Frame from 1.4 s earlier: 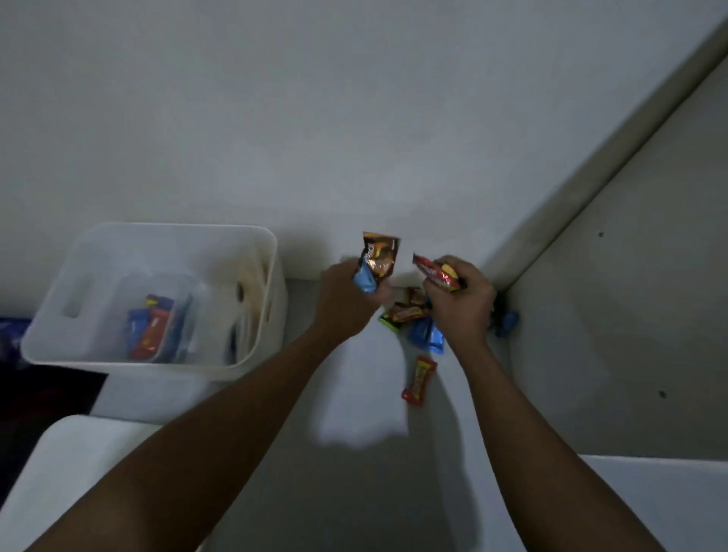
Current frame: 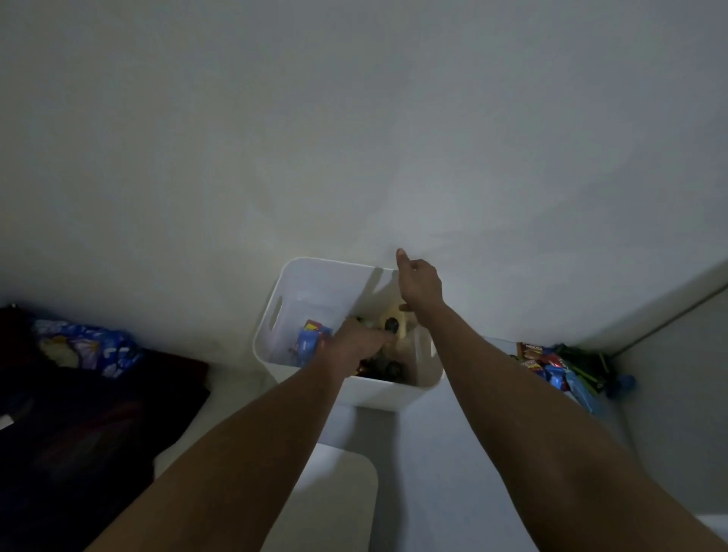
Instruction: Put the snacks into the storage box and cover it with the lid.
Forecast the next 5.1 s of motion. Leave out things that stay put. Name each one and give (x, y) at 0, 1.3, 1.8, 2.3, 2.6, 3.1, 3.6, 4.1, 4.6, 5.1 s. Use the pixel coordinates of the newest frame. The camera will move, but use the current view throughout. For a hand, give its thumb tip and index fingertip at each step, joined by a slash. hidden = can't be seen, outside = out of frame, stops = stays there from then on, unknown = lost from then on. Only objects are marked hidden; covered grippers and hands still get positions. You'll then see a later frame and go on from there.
bunch of blue, orange and green snack packets: (539, 362) (539, 362) (529, 351) (530, 356) (514, 360) (521, 362) (521, 364) (524, 362) (532, 363) (528, 371)
bunch of blue, black and green snack packets: (574, 379) (563, 367) (566, 368) (561, 372) (559, 368) (556, 370) (557, 373) (559, 371) stops
red and yellow snack bar: (539, 429) (539, 429) (539, 429) (535, 412) (525, 384) (524, 380) (521, 378) (525, 373) (543, 410) (530, 416)
left hand: (400, 334)/(377, 338) (539, 389)/(494, 336) (557, 413)/(542, 354) (549, 408)/(549, 351) (535, 390)/(533, 362) (539, 379)/(525, 365) (529, 376)/(522, 368) (533, 374)/(525, 365) (563, 409)/(548, 358) (528, 380)/(527, 370)
right hand: (403, 250)/(403, 267) (557, 370)/(577, 348) (555, 387)/(568, 349) (552, 392)/(556, 349) (551, 390)/(555, 357) (551, 385)/(552, 366) (553, 394)/(555, 367) (550, 384)/(555, 366) (553, 380)/(557, 365) (556, 385)/(561, 365)

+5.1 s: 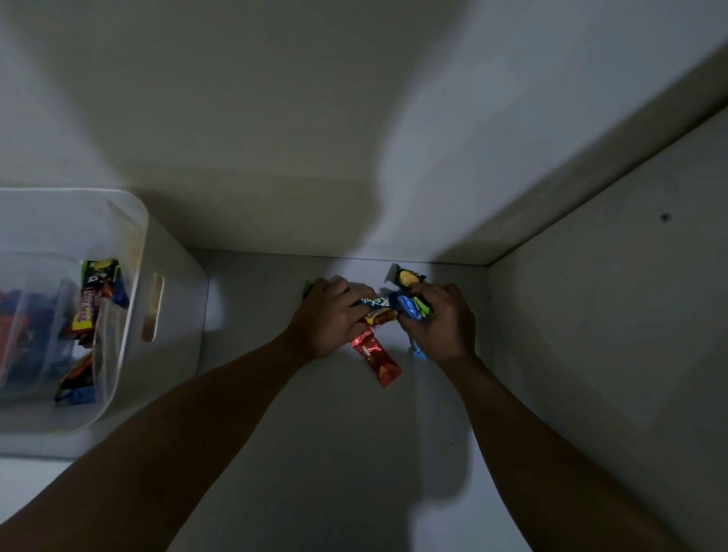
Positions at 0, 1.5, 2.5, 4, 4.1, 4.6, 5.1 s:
bunch of blue, orange and green snack packets: (366, 307) (353, 318) (353, 308) (328, 324) (332, 326) (319, 323) (397, 395)
bunch of blue, black and green snack packets: (412, 302) (412, 301) (408, 305) (408, 302) (408, 303) (405, 296) (434, 306)
red and yellow snack bar: (375, 356) hidden hidden hidden hidden (355, 362) (403, 365)
left hand: (366, 319)/(370, 303) (387, 346)/(365, 326) (374, 333)/(354, 310) (347, 332)/(301, 295) (346, 332)/(312, 314) (332, 335)/(315, 336) (402, 405)/(388, 398)
right hand: (403, 320)/(412, 293) (398, 317)/(410, 291) (394, 319)/(405, 295) (393, 315)/(405, 293) (392, 316)/(404, 294) (387, 312)/(398, 286) (416, 322)/(421, 305)

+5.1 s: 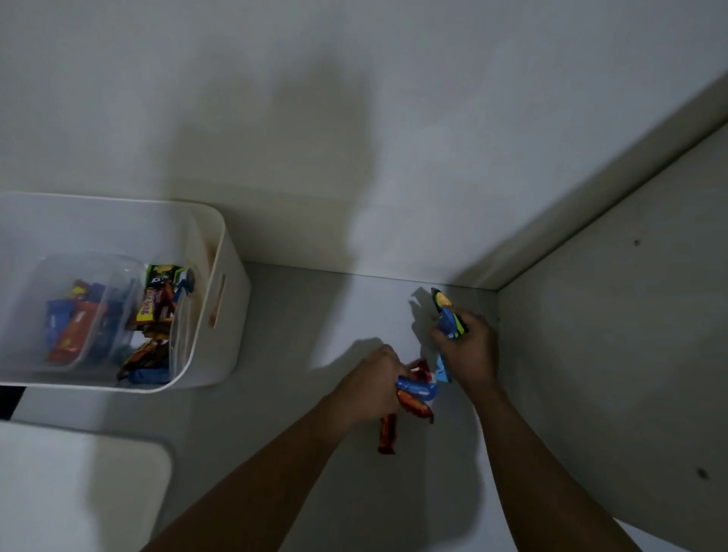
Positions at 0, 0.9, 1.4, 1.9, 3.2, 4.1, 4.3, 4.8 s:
bunch of blue, orange and green snack packets: (414, 397) (347, 267) (143, 302) (55, 364) hidden hidden hidden hidden
bunch of blue, black and green snack packets: (448, 322) (441, 250) (169, 221) (145, 262) (73, 337) hidden hidden hidden
red and yellow snack bar: (420, 372) (357, 334) (156, 349) hidden hidden hidden hidden hidden
white plastic lid: (71, 489) (71, 489) (71, 489) (71, 489) (54, 545) (33, 318) (66, 288) (75, 286)
left hand: (418, 406)/(406, 399) (362, 291)/(343, 288) (141, 325)/(130, 313) (78, 327)/(59, 329) outside outside outside outside
right hand: (433, 332)/(437, 318) (418, 255)/(422, 256) (79, 231)/(92, 233) (31, 221)/(92, 236) outside/(169, 548) (103, 362)/(155, 325) (127, 323)/(168, 297) (165, 335)/(156, 341)

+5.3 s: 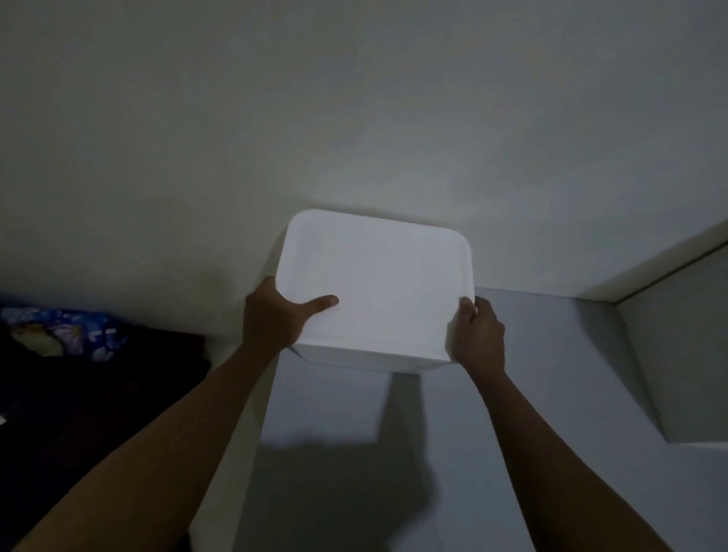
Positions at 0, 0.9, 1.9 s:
left hand: (334, 300)/(290, 292) (302, 215)/(297, 242) (358, 314)/(319, 265)
right hand: (470, 299)/(466, 307) (470, 236)/(459, 264) (418, 306)/(443, 289)

